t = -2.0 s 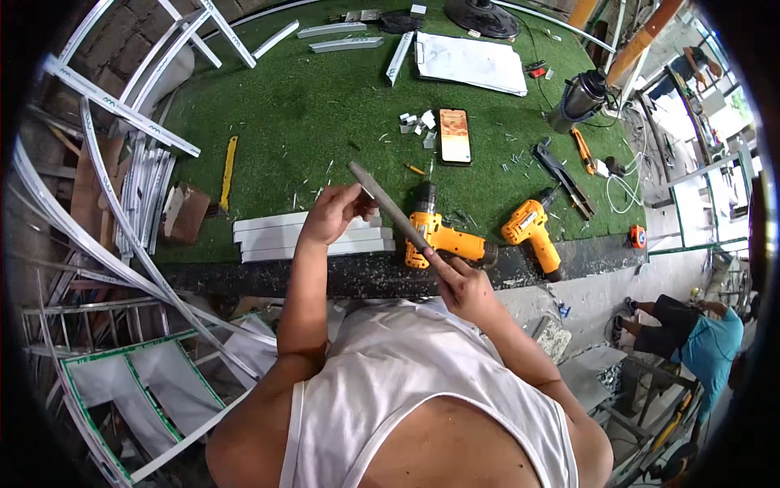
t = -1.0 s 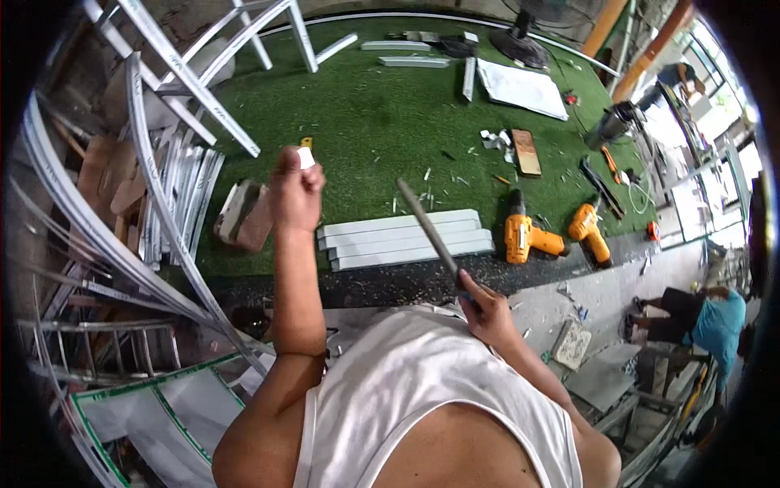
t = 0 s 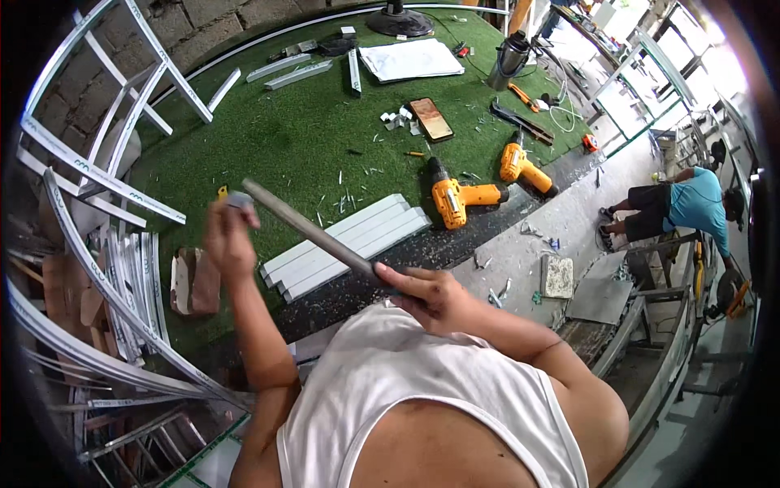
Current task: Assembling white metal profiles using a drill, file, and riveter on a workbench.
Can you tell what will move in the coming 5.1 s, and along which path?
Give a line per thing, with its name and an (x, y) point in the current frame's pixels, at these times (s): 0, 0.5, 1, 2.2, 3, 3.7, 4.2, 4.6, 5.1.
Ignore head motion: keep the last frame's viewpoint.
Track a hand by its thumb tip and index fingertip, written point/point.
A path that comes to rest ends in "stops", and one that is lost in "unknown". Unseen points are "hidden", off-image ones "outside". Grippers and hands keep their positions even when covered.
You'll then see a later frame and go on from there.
metal file with blue handle: (323, 239) (384, 149) (366, 183) (362, 143) (362, 210) (379, 219) (355, 206) (374, 225) (474, 143)
small metal angle bracket: (239, 201) (387, 235) (395, 220) (397, 208) (314, 191) (277, 234) (399, 222) (279, 200) (270, 308)
left hand: (232, 216)/(243, 216) (375, 244)/(379, 240) (358, 210)/(361, 206) (383, 206)/(393, 209) (322, 195)/(328, 190) (263, 229)/(267, 219) (374, 224)/(377, 222) (294, 220)/(296, 208) (268, 309)/(267, 307)
right hand: (399, 302)/(376, 270) (396, 250)/(383, 217) (440, 246)/(415, 210) (415, 211)/(405, 205) (427, 238)/(406, 217) (445, 238)/(426, 220) (425, 235)/(405, 213) (441, 236)/(423, 215) (480, 170)/(477, 154)

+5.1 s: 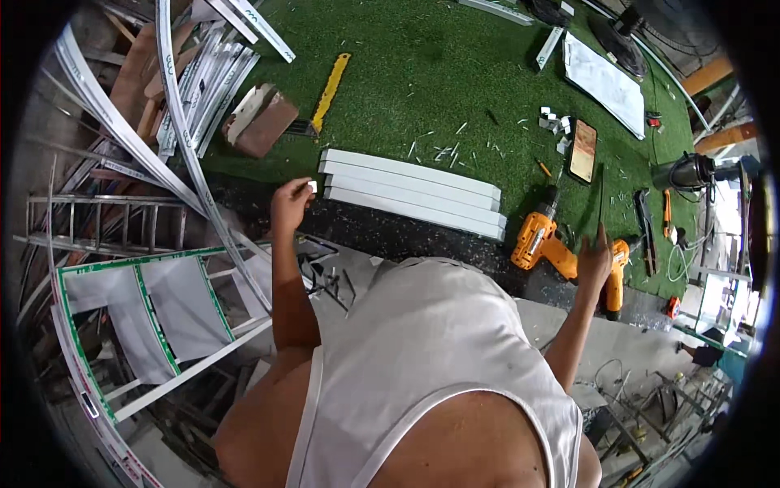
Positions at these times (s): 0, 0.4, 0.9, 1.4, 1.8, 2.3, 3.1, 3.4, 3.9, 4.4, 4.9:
small metal angle bracket: (312, 187) (327, 190) (330, 197) (329, 211) (330, 212) (349, 216) (355, 219) stops
orange cordless drill: (536, 238) (536, 238) (536, 238) (536, 238) (530, 237) (503, 242) (381, 248) (349, 240) (345, 236) (351, 240) (327, 238)
white metal profile: (417, 213) (414, 212) (416, 219) (422, 244) (416, 239) (366, 228) (290, 193) (294, 192) (282, 192) (281, 193) (322, 193)
left hand: (309, 187)/(310, 183) (324, 192)/(325, 190) (336, 202)/(333, 182) (339, 212)/(335, 191) (339, 215)/(332, 192) (357, 220)/(347, 195) (363, 223)/(355, 198) (364, 226)/(356, 200) (368, 229)/(358, 199) (369, 228)/(358, 199) (362, 232)/(351, 201)
right hand: (584, 241)/(594, 225) (447, 219)/(441, 201) (439, 229)/(430, 211) (429, 249)/(425, 235) (543, 259)/(551, 218) (494, 270)/(495, 243) (388, 262)/(386, 236) (365, 247)/(361, 221) (360, 238)/(351, 212) (369, 240)/(356, 214) (359, 240)/(360, 222)

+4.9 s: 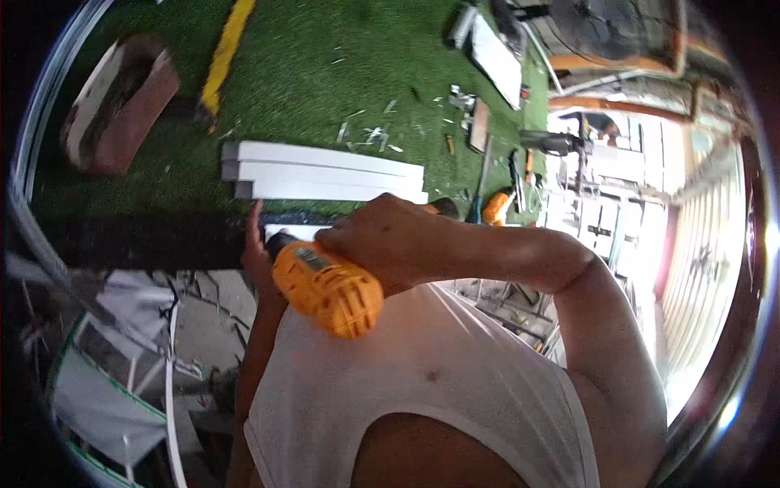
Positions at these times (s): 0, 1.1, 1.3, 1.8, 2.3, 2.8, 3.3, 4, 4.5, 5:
small metal angle bracket: (271, 231) hidden hidden hidden hidden (276, 226) (277, 226) (278, 227) (269, 225) (237, 230)
orange cordless drill: (323, 287) (309, 281) (311, 279) (314, 277) (313, 283) (349, 272) (351, 275) (348, 270) (403, 288) (418, 286)
white metal profile: (307, 232) (272, 225) (276, 225) (281, 224) (284, 223) (288, 223) (296, 222) (291, 222) (351, 230) (343, 229)
left hand: (285, 238)/(261, 203) (275, 232)/(259, 204) (279, 233)/(262, 201) (280, 233)/(265, 201) (277, 239)/(263, 206) (293, 237)/(271, 202) (288, 235)/(273, 200) (287, 237)/(276, 200) (282, 231)/(263, 200) (256, 239)/(239, 219)
right hand: (358, 273)/(347, 250) (344, 270)/(339, 254) (344, 267)/(340, 253) (347, 269)/(343, 254) (344, 272)/(343, 254) (367, 268)/(353, 243) (368, 269)/(336, 241) (369, 270)/(338, 242) (408, 295)/(390, 267) (416, 301)/(408, 272)

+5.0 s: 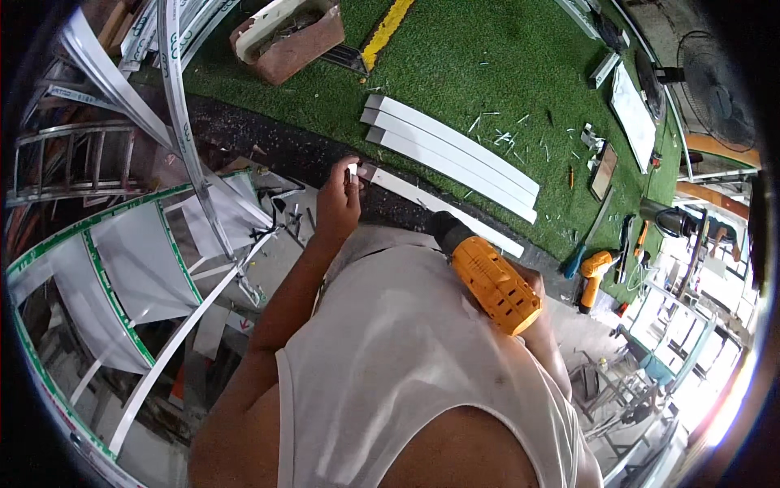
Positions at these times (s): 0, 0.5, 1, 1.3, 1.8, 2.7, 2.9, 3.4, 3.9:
small metal angle bracket: (353, 171) (371, 198) (375, 200) (372, 169) (378, 175) (387, 180) stops
orange cordless drill: (490, 278) (447, 261) (438, 256) (466, 265) (476, 255) (476, 245) (477, 246) (466, 239) (457, 233)
white metal profile: (447, 210) (447, 210) (447, 210) (447, 210) (456, 212) (410, 189) (410, 188) (404, 183) (406, 181)
left hand: (366, 185)/(359, 162) (373, 210)/(365, 188) (373, 205)/(367, 189) (366, 188)/(366, 169) (369, 182)/(378, 162) (387, 192)/(390, 167) (388, 190)/(391, 165) (391, 190)/(398, 161) (390, 189)/(398, 157)
right hand: (482, 296)/(487, 264) (447, 279)/(442, 239) (440, 269)/(436, 233) (454, 282)/(455, 249) (469, 280)/(473, 244) (471, 268)/(471, 231) (473, 266)/(471, 231) (460, 257)/(461, 229) (460, 247)/(448, 209)

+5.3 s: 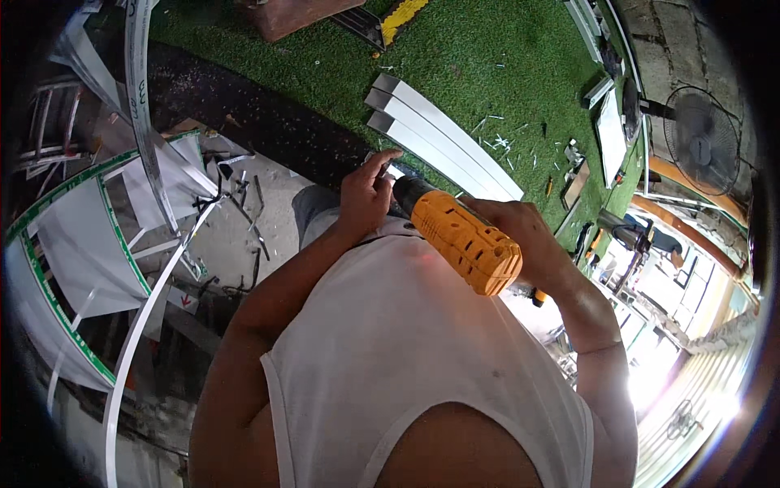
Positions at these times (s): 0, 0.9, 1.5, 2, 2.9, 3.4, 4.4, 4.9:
small metal angle bracket: (385, 170) (381, 166) (338, 146) (320, 133) (315, 133) (320, 136) stops
orange cordless drill: (461, 235) (459, 234) (514, 232) (518, 244) stops
white metal profile: (396, 174) (389, 172) (430, 204) (419, 200) (413, 199) (415, 201) (412, 202) (408, 203)
left hand: (384, 185)/(397, 157) (379, 181)/(392, 155) (339, 154)/(349, 138) (322, 141)/(326, 119) (316, 141)/(322, 118) (322, 144)/(329, 122) stops
right hand: (471, 247)/(462, 210) (469, 260)/(464, 225) (510, 249)/(538, 231) (548, 213)/(567, 205) (542, 179)/(569, 187) (541, 180)/(566, 188) (545, 182)/(568, 188) (542, 183)/(559, 181)

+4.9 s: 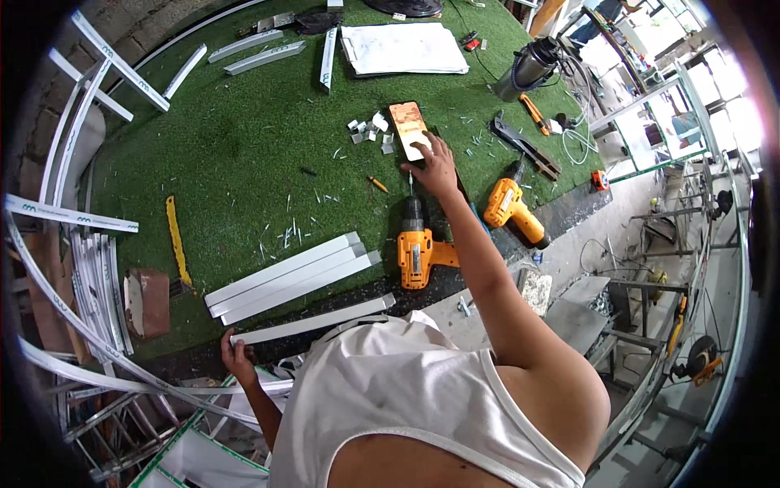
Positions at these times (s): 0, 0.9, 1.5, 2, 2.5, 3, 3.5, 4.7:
small metal angle bracket: (234, 339) (234, 339) (235, 338) (234, 339) (218, 351) (253, 352) (263, 347) (265, 347)
orange cordless drill: (417, 255) (417, 255) (417, 255) (417, 255) (417, 255) (423, 242) (318, 365) (259, 389)
white metal profile: (316, 322) (315, 322) (316, 321) (315, 322) (303, 310) stops
left hand: (238, 342)/(231, 329) (238, 343)/(232, 329) (238, 343)/(231, 329) (239, 343)/(232, 329) (228, 353)/(215, 343) (258, 354)/(242, 346) (268, 350)/(258, 342) (267, 350)/(260, 344)
right hand: (404, 167)/(414, 144) (404, 165)/(421, 142) (401, 162)/(428, 129) unknown

